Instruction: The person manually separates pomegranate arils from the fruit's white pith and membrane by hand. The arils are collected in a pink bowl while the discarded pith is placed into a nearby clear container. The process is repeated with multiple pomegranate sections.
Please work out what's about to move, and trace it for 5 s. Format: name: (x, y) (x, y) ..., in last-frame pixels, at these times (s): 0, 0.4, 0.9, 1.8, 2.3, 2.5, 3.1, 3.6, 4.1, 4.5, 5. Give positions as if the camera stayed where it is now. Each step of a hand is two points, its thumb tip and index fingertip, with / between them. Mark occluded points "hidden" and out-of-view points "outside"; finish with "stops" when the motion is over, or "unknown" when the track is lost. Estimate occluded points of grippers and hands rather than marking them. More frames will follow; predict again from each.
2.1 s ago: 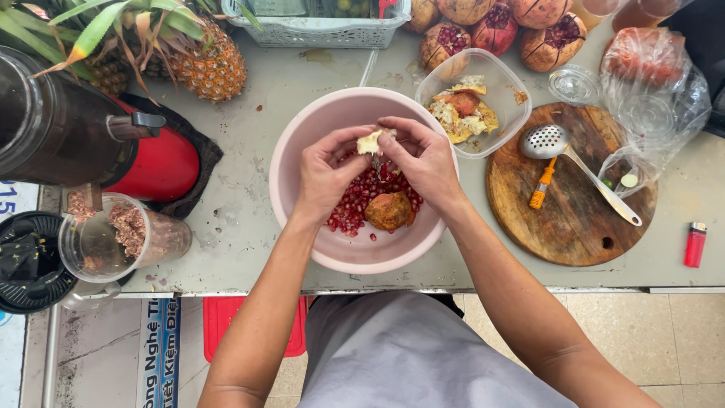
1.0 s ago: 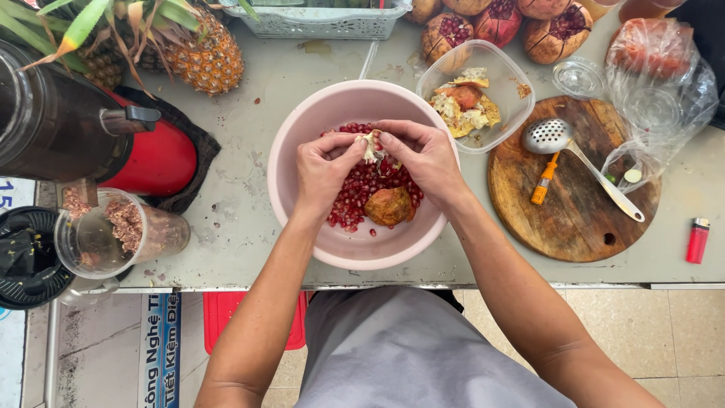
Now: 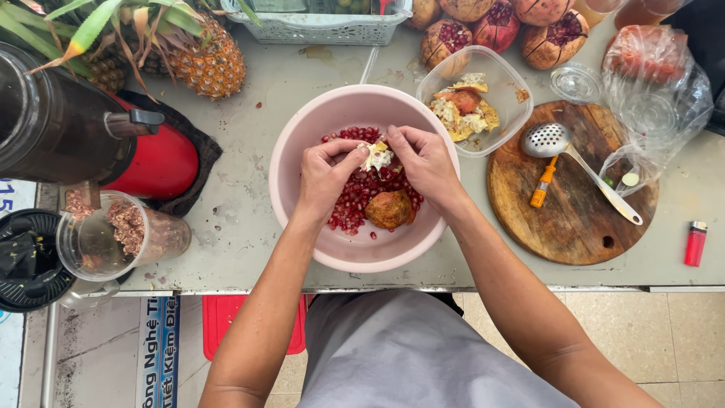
white pomegranate pith piece: (376, 154) (361, 151) (368, 136) (365, 141) (446, 95) hidden hidden hidden hidden hidden hidden
left hand: (365, 152)/(367, 145) (347, 139)/(355, 137) (359, 149)/(360, 124) (356, 154)/(358, 123) (423, 123)/(428, 78) (389, 103)/(392, 74) (305, 115)/(309, 108) (296, 117)/(301, 108) (292, 117)/(297, 108) (345, 129)/(342, 114) (395, 164)/(372, 137)
right hand: (389, 131)/(379, 144) (376, 152)/(373, 136) (378, 147)/(378, 133) (386, 150)/(375, 140) (457, 98)/(452, 85) (490, 93)/(496, 67) (334, 172)/(332, 162) (334, 141)/(340, 137) (326, 140)/(323, 133) (463, 78)/(462, 67) (466, 112)/(461, 89)

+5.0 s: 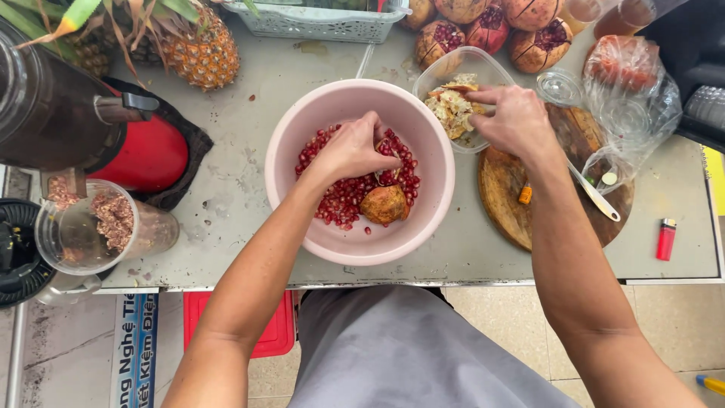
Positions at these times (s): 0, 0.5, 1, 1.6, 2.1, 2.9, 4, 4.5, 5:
pomegranate section with red arils: (387, 165) (378, 127) (364, 140) (364, 138) (359, 142) (368, 142) (375, 134) (388, 128) (381, 133)
left hand: (399, 164)/(378, 136) (375, 130)/(375, 112) (340, 101)/(351, 126) (358, 126)/(361, 135) (361, 141)/(360, 135) (357, 142)/(359, 143) (364, 143)/(364, 130) (373, 147)/(375, 128) (370, 144)/(369, 124)
right hand: (470, 119)/(467, 96) (399, 129)/(385, 123) (385, 130)/(368, 130) (381, 137)/(384, 122) (375, 146)/(378, 123) (388, 139)/(387, 121) (389, 135)/(388, 116) (382, 142)/(392, 114) (384, 136)/(390, 119)

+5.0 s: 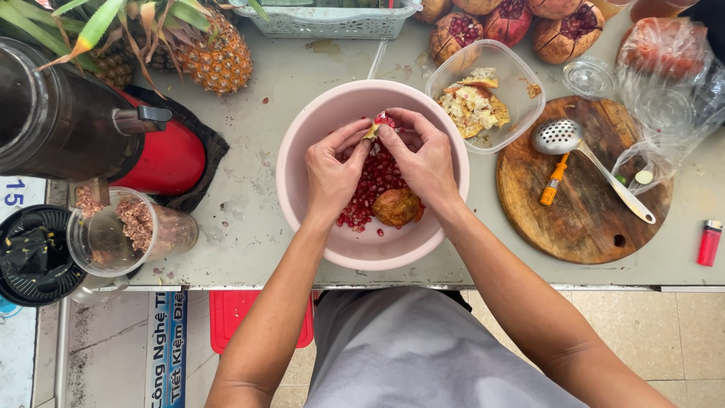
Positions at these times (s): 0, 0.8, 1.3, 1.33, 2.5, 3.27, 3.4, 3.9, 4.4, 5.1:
pomegranate section with red arils: (379, 127) (379, 136) (376, 137) (376, 136) (372, 134) (364, 126) (366, 124) (368, 121) (373, 128) (410, 109)
left hand: (368, 139)/(366, 119) (365, 140)/(369, 128) (360, 136)/(366, 126) (360, 136)/(366, 126) (351, 136)/(361, 126) (340, 124)/(349, 117) (338, 122)/(347, 114) (345, 123)/(354, 114) (353, 125)/(362, 121) (382, 95)/(396, 91)
right hand: (382, 131)/(389, 112) (392, 123)/(386, 118) (388, 130)/(381, 117) (387, 131)/(381, 116) (386, 136)/(378, 112) (393, 129)/(387, 114) (392, 130)/(385, 118) (383, 142)/(383, 129) (388, 141)/(388, 129) (472, 93)/(464, 77)

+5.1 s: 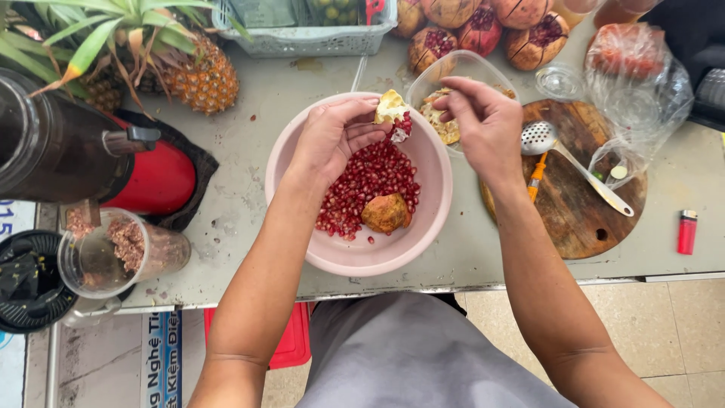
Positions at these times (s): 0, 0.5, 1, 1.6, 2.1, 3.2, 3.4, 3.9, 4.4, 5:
pomegranate section with red arils: (393, 116) (414, 121) (375, 129) (379, 133) (380, 148) (362, 154) (366, 156) (361, 164) (354, 157) (348, 152)
yellow pomegranate rind piece: hidden hidden (381, 109) (387, 112) (399, 114) (473, 113) stops
left hand: (365, 103)/(379, 99) (394, 91)/(404, 90) (373, 130)/(372, 120) (359, 130)/(375, 129) (372, 142)/(387, 132) (353, 133)/(373, 140) (369, 130)/(375, 144) (370, 136)/(374, 146) (373, 142)/(377, 138) (360, 136)/(363, 134)
right hand: (450, 97)/(442, 82) (423, 123)/(421, 120) (390, 120)/(383, 129) (392, 124)/(384, 125) (414, 107)/(404, 114) (381, 151)/(376, 137) (381, 142)/(380, 136) (398, 128)/(389, 140) (388, 144)/(385, 130) (394, 138)/(388, 130)

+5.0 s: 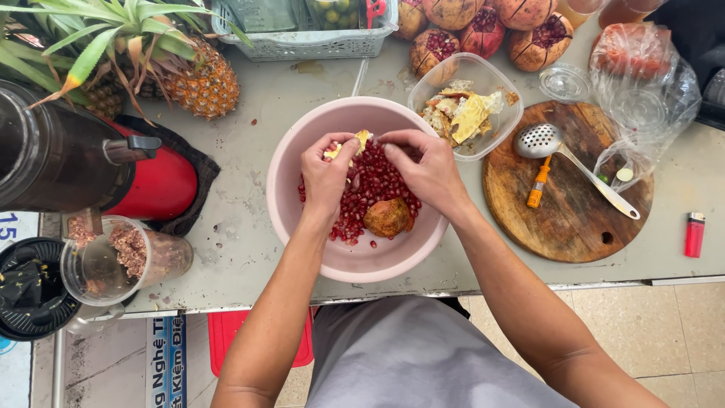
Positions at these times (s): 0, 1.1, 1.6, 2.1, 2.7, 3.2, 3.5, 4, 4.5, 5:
pomegranate section with red arils: (344, 156) (372, 143) (364, 136) (374, 141) (373, 141) (357, 133) (362, 127) (364, 131) (353, 130) (369, 144)
left hand: (355, 140)/(359, 138) (359, 135)/(373, 132) (348, 135)/(361, 125) (373, 146)/(369, 127) (368, 145)/(366, 127) (343, 135)/(347, 118) (363, 144)/(357, 118) (359, 144)/(357, 118) (339, 139)/(347, 117) (365, 145)/(365, 132)
right hand: (390, 142)/(384, 134) (389, 148)/(390, 135) (446, 113)/(446, 98) (378, 135)/(381, 113) (385, 134)/(374, 119) (384, 135)/(374, 126) (372, 142)/(370, 127) (381, 133)/(368, 124) (388, 133)/(376, 125) (380, 134)/(374, 124)

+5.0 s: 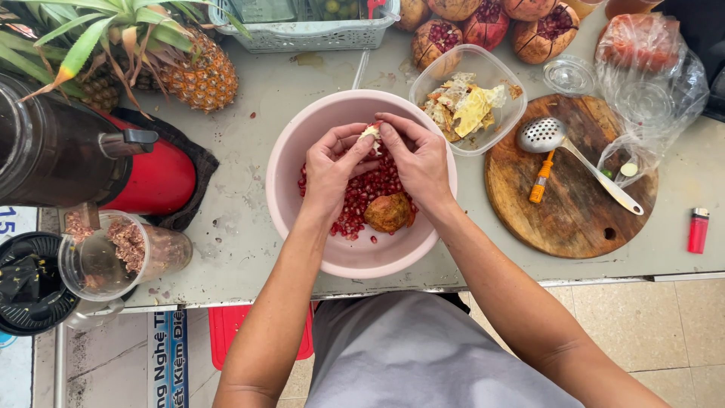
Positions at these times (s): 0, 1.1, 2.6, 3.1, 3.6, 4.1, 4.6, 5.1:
left hand: (368, 139)/(368, 126) (355, 138)/(367, 133) (344, 129)/(357, 114) (351, 130)/(362, 121) (348, 129)/(359, 116) (352, 132)/(362, 121) (356, 137)/(356, 122) (356, 139)/(354, 119)

